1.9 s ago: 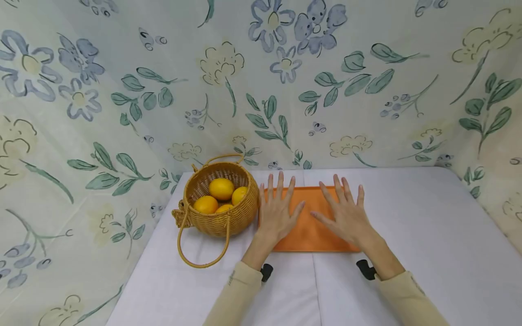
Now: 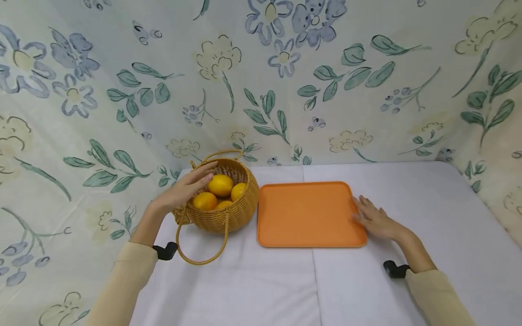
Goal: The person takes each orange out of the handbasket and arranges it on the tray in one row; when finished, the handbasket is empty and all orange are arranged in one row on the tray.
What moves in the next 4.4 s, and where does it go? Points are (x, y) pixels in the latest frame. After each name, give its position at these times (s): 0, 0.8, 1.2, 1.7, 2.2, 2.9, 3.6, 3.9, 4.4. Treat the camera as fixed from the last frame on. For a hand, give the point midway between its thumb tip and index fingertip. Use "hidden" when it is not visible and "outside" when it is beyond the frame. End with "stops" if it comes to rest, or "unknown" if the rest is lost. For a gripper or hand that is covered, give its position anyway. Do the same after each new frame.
left hand: (217, 170) (226, 180) (228, 179) (232, 180) (233, 182) (238, 182) (239, 185) stops

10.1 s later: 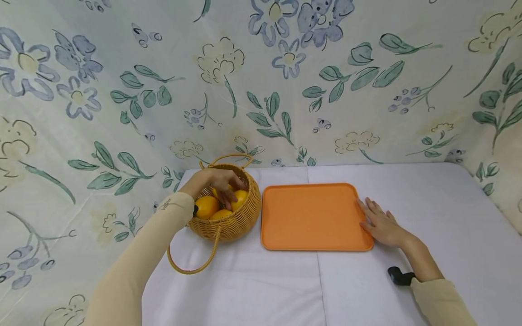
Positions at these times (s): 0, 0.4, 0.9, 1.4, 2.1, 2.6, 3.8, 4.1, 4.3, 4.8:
yellow orange: (240, 199) (239, 199) (240, 198) (239, 198) (233, 196) (222, 184) (271, 171) (277, 173) (282, 176) (288, 191)
left hand: (247, 196) (247, 198) (248, 196) (248, 197) (240, 191) (226, 177) (270, 167) (280, 170) (285, 175) (292, 190)

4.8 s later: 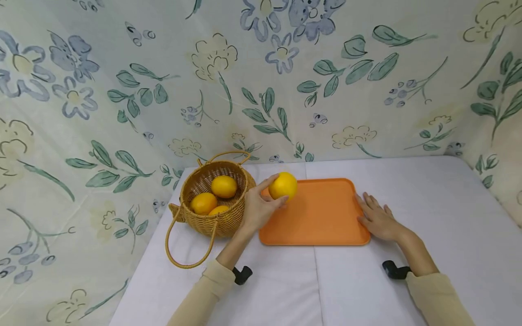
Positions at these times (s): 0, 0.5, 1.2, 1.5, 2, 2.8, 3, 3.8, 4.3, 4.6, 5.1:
yellow orange: (283, 187) (286, 188) (282, 186) (281, 186) (281, 187) (278, 188) (277, 187) (274, 186) stops
left hand: (287, 185) (290, 185) (286, 184) (284, 185) (284, 183) (282, 184) (282, 183) (281, 184) (282, 181) (259, 180) (204, 172)

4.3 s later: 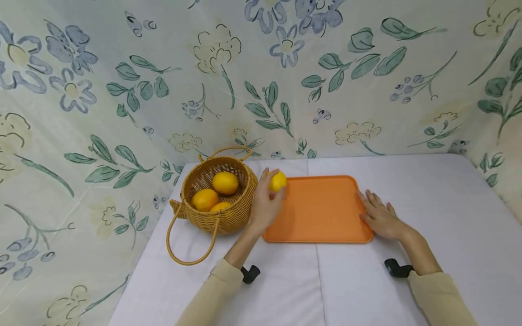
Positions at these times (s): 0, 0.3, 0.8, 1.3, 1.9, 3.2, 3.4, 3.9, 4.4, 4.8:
yellow orange: (225, 183) (225, 183) (225, 183) (225, 183) (225, 183) (229, 187) (230, 188) stops
left hand: (285, 178) (263, 176) (206, 168) (219, 166) (225, 172) (234, 178) (238, 181) (238, 185) stops

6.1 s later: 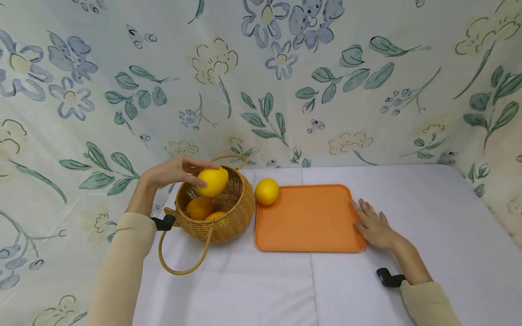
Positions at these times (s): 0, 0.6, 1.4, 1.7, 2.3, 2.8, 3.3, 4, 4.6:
yellow orange: (212, 180) (222, 182) (293, 186) (301, 191) (300, 191) (299, 190) (293, 189) stops
left hand: (216, 176) (220, 179) (305, 182) (311, 186) (309, 184) (308, 183) (305, 180) (244, 179) (206, 190)

